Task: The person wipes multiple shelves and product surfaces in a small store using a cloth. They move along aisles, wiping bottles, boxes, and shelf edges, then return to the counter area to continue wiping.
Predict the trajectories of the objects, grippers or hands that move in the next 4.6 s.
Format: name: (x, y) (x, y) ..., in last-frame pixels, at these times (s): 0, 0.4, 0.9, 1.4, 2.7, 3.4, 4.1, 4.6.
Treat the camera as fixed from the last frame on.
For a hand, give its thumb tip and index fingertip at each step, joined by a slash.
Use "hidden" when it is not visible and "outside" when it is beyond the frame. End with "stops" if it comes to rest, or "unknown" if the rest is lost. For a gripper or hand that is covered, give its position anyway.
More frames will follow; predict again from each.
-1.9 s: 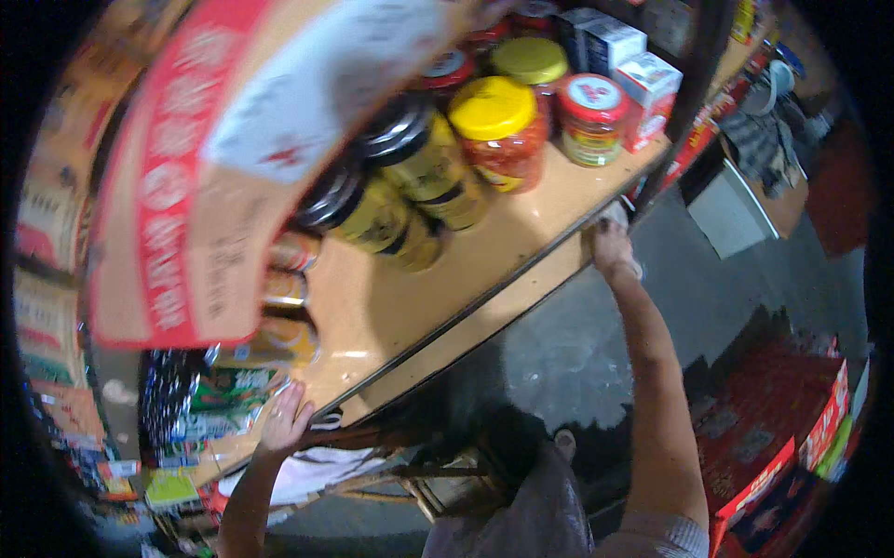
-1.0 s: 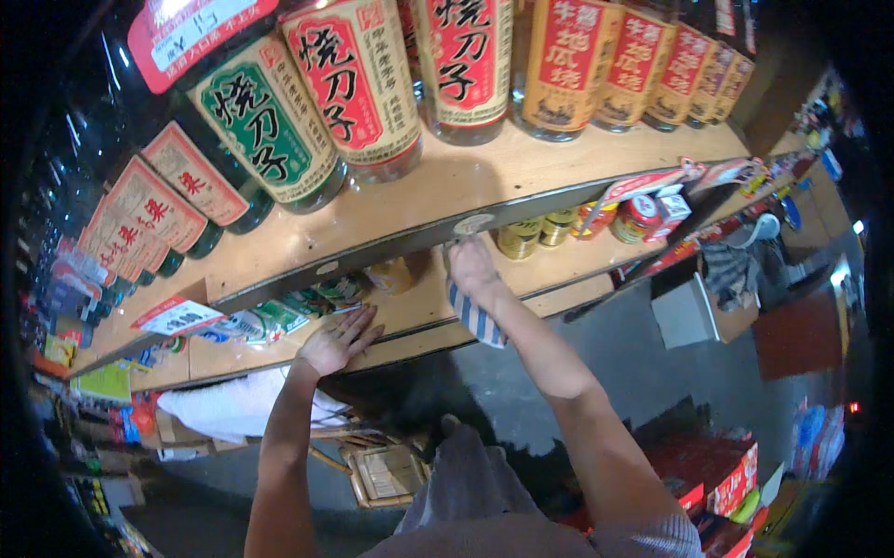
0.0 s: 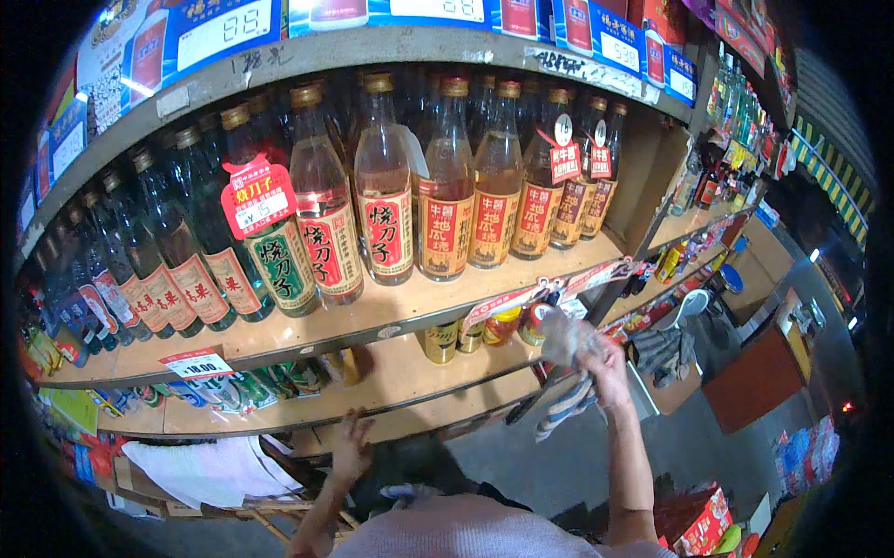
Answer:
striped cleaning cloth: (568, 360) (456, 250) (600, 262) (605, 283) (276, 320) (139, 360) (116, 462) (68, 369)
left hand: (365, 445)/(370, 421) (387, 457)/(397, 446) (381, 484)/(390, 475) (383, 491)/(387, 484) (361, 542)/(362, 529) outside (103, 464)/(109, 454) (82, 364)/(71, 355)
right hand: (577, 353)/(577, 329) (484, 293)/(451, 259) (611, 261)/(595, 252) (606, 239)/(606, 238) (235, 313)/(228, 310) (105, 352)/(100, 353) (120, 442)/(96, 432) (140, 380)/(115, 385)

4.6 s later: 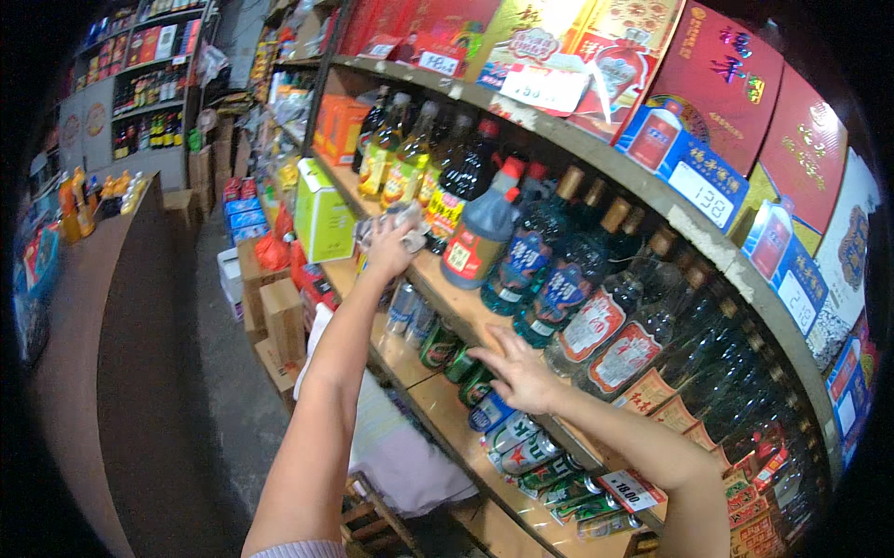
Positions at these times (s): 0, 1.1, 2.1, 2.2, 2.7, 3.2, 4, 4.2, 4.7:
striped cleaning cloth: (395, 226) outside hidden hidden (121, 526) (148, 344) (266, 311) (251, 281) (270, 260)
left hand: (417, 250)/(414, 226) outside unknown
right hand: (502, 381)/(473, 348) (506, 375)/(475, 340) (436, 435)/(439, 425) (418, 454)/(419, 447) (140, 540)/(107, 508) (150, 346)/(162, 327) (270, 305)/(281, 307) (252, 283)/(264, 280) (269, 267)/(285, 256)

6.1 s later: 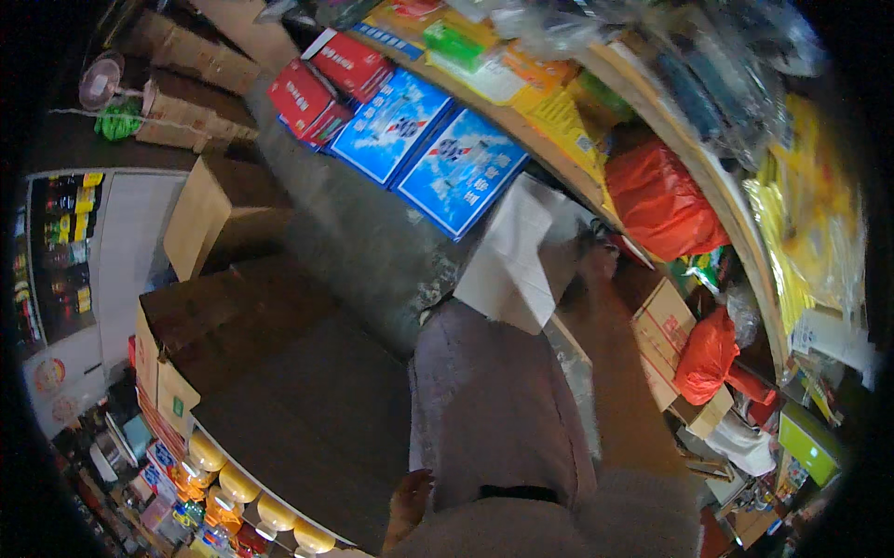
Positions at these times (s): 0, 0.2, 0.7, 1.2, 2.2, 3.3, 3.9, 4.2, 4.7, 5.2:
striped cleaning cloth: (576, 258) (559, 234) (342, 255) (405, 135) (292, 100) (359, 47) (456, 160) (394, 58) (435, 88) (376, 173)
small red carton with flip lid: (307, 103) (307, 103) (307, 103) (307, 103) (307, 103) (296, 94) (286, 99) (275, 92) (288, 93) (282, 76)
small red carton with white tab: (352, 66) (352, 66) (352, 66) (352, 66) (352, 66) (352, 66) (352, 66) (352, 66) (382, 73) (381, 103)
left hand: (425, 481)/(428, 473) (427, 475)/(429, 465) (384, 458)/(385, 452) (343, 437)/(346, 433) (323, 353)/(330, 344) (336, 130)/(333, 93) (313, 149)/(282, 146) (328, 143)/(299, 109) (328, 127)/(305, 118) (312, 105)/(305, 87)
right hand: (572, 250)/(581, 238) (559, 232)/(565, 211) (358, 247)/(347, 238) (407, 140)/(413, 117) (313, 89)/(295, 87) (374, 69)/(373, 51) (455, 134)/(464, 123) (399, 59)/(410, 35) (432, 95)/(446, 74) (379, 145)/(393, 159)

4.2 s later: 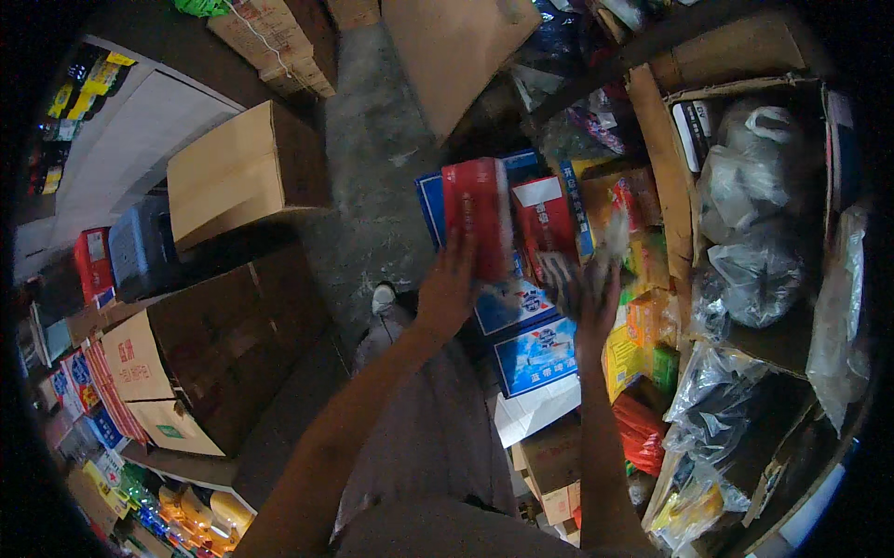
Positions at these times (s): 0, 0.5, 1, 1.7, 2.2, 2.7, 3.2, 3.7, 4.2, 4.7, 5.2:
striped cleaning cloth: (587, 272) (571, 275) (480, 313) (546, 180) (431, 349) (254, 248) (171, 359) (102, 266) (151, 277) (128, 204) (109, 275)
small red carton with flip lid: (478, 219) (477, 213) (495, 202) (483, 196) (483, 196) (483, 196) hidden hidden hidden hidden hidden
small red carton with white tab: (545, 223) (545, 224) (526, 256) (496, 260) (496, 260) hidden hidden hidden hidden hidden hidden
left hand: (474, 286)/(472, 233) (476, 256)/(449, 210) (475, 219)/(473, 178) (397, 320)/(405, 305) (365, 417)/(369, 402) (189, 409)/(170, 393) (146, 425)/(145, 431) (129, 386)/(119, 383) (142, 367)/(132, 355) (141, 370)/(136, 363) (142, 375)/(136, 367)
right hand: (592, 287)/(611, 263) (567, 285)/(585, 268) (501, 296)/(498, 304) (527, 201)/(532, 182) (425, 331)/(431, 328) (241, 228)/(242, 221) (183, 381)/(187, 379) (105, 263)/(108, 261) (156, 280)/(155, 286) (135, 213)/(132, 206) (109, 265)/(104, 268)

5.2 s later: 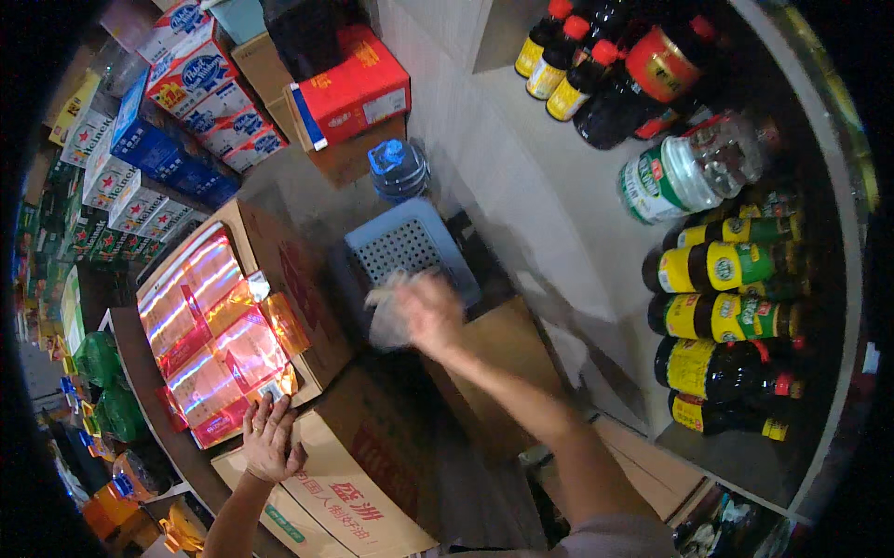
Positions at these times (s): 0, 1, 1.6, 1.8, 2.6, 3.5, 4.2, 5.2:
striped cleaning cloth: (393, 311) (625, 288) (564, 452) (545, 402) (547, 517) (788, 163) (819, 411) (821, 443)
left hand: (297, 445)/(289, 413) (288, 431)/(282, 397) (288, 431)/(284, 397) (286, 435)/(281, 402) (283, 429)/(280, 396) (301, 417)/(294, 386) (294, 402)/(287, 370) (428, 389)/(473, 370)
right hand: (407, 303)/(400, 289) (604, 327)/(622, 304) (563, 457)/(570, 442) (528, 401)/(533, 389) (566, 503)/(564, 495) (801, 171)/(796, 157) (817, 420)/(829, 400) (816, 434)/(844, 417)

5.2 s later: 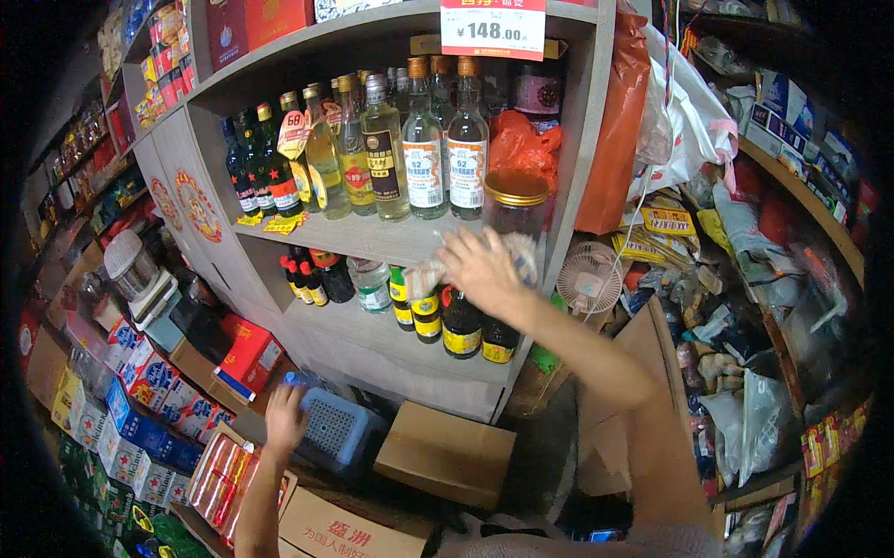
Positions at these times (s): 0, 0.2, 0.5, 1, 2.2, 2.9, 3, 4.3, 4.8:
striped cleaning cloth: (468, 268) (479, 277) (501, 279) (490, 224) (377, 6) (242, 65) (249, 60) outside outside
clear jar with gold lid: (514, 212) (514, 212) (515, 220) (342, 196) (513, 224) (513, 224) (513, 224) hidden hidden
left hand: (301, 412)/(301, 391) (415, 252)/(414, 216) (548, 206)/(509, 165) (351, 190)/(312, 142) (288, 478)/(280, 458) (340, 524)/(326, 515) (343, 522)/(328, 513) outside/(494, 544) (574, 557)/(578, 552)
right hand: (448, 275)/(439, 251) (458, 285)/(450, 261) (455, 285)/(452, 265) (492, 231)/(493, 224) (364, 6)/(382, 2) (233, 73)/(230, 67) (240, 70)/(235, 65) outside outside

